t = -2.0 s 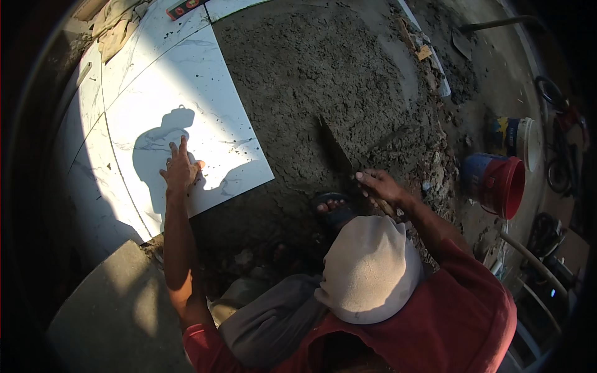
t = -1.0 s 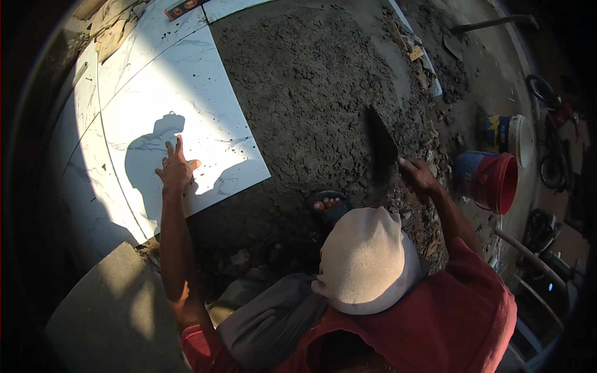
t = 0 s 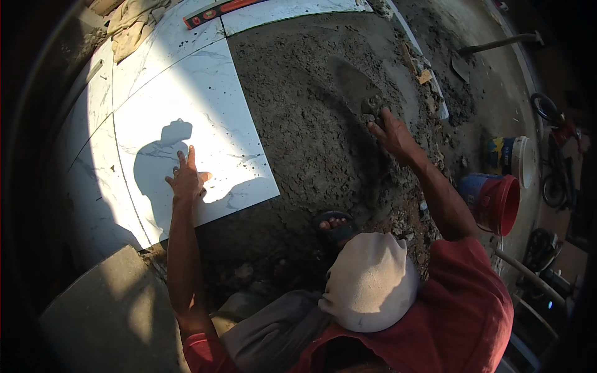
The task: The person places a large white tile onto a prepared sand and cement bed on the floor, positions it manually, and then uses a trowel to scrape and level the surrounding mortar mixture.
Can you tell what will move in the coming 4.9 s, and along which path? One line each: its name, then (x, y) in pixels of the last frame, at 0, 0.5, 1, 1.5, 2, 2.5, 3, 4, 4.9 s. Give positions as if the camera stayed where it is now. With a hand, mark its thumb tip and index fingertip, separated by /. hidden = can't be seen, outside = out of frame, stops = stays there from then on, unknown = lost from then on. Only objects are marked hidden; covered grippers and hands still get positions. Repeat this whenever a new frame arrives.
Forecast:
metal trowel with wooden handle: (362, 97) (354, 98) (351, 57) (335, 60) (324, 110) (341, 98) (336, 117) (321, 159) (308, 216)
right hand: (373, 125)/(379, 121) (384, 113)/(379, 104) (369, 82)/(365, 79) (361, 75)/(360, 73) (355, 103)/(347, 97) (374, 110)/(365, 103) (369, 121)/(361, 117) (352, 157)/(350, 151) (331, 229)/(333, 232)

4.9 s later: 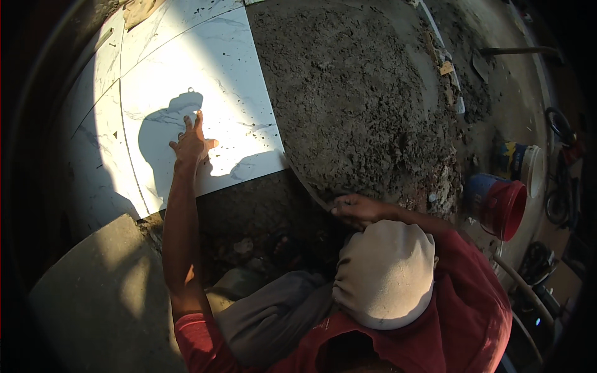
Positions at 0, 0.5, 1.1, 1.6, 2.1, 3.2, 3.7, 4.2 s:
metal trowel with wooden handle: (315, 194) (401, 170) (370, 133) (405, 151) (430, 167) (404, 118) (403, 127) (406, 123)
right hand: (338, 209)/(340, 213) (408, 194)/(406, 198) (365, 156)/(367, 162) (401, 166)/(399, 171) (430, 170)/(422, 170) (405, 135)/(404, 144) (409, 146)/(409, 147) (408, 144)/(408, 146)

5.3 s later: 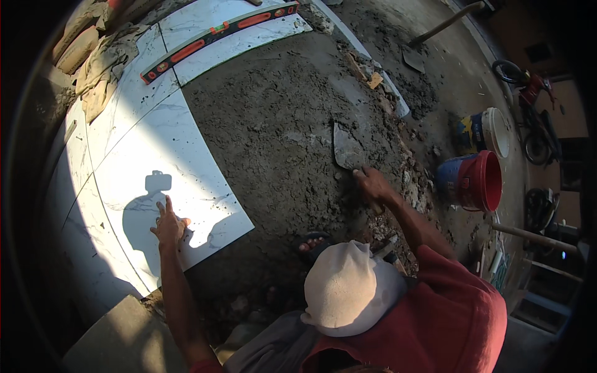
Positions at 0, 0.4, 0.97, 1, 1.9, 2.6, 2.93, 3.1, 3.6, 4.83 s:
metal trowel with wooden handle: (350, 156) (342, 154) (380, 144) (382, 144) (301, 102) (356, 80) (349, 104) (343, 93) (322, 57) (292, 68)
right hand: (356, 174)/(359, 178) (356, 163)/(359, 167) (378, 152)/(372, 160) (379, 152)/(373, 161) (314, 119)/(321, 117) (364, 93)/(366, 102) (367, 115)/(370, 112) (359, 105)/(361, 106) (330, 72)/(335, 77) (309, 76)/(314, 85)

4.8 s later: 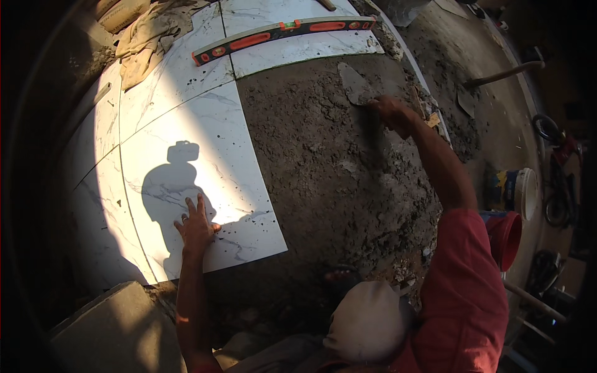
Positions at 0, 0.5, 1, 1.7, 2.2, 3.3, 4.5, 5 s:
metal trowel with wooden handle: (359, 90) (323, 102) (319, 98) (292, 90) (283, 99) (307, 105) (328, 178) (326, 189)
right hand: (375, 104)/(377, 114) (347, 115)/(357, 121) (342, 109)/(346, 115) (316, 97)/(323, 98) (306, 97)/(309, 93) (337, 118)/(334, 114) (361, 181)/(356, 172) (353, 200)/(348, 191)

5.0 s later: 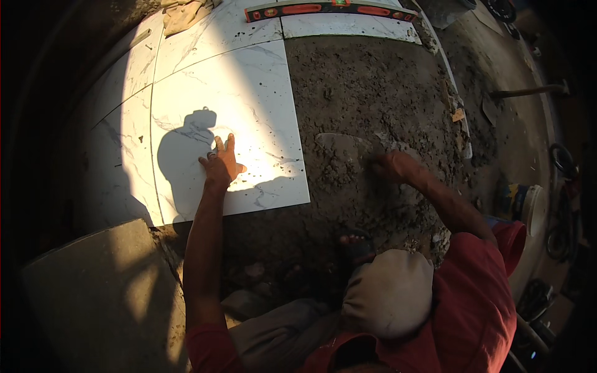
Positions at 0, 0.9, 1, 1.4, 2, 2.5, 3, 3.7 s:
metal trowel with wooden handle: (354, 152) (415, 183) (450, 172) (450, 116) (397, 128) (382, 147) (437, 165) (458, 166)
right hand: (379, 166)/(375, 158) (430, 209)/(426, 205) (455, 198)/(450, 196) (440, 143)/(445, 143) (426, 129)/(417, 126) (395, 164)/(389, 171) (445, 176)/(439, 181) (455, 185)/(461, 184)

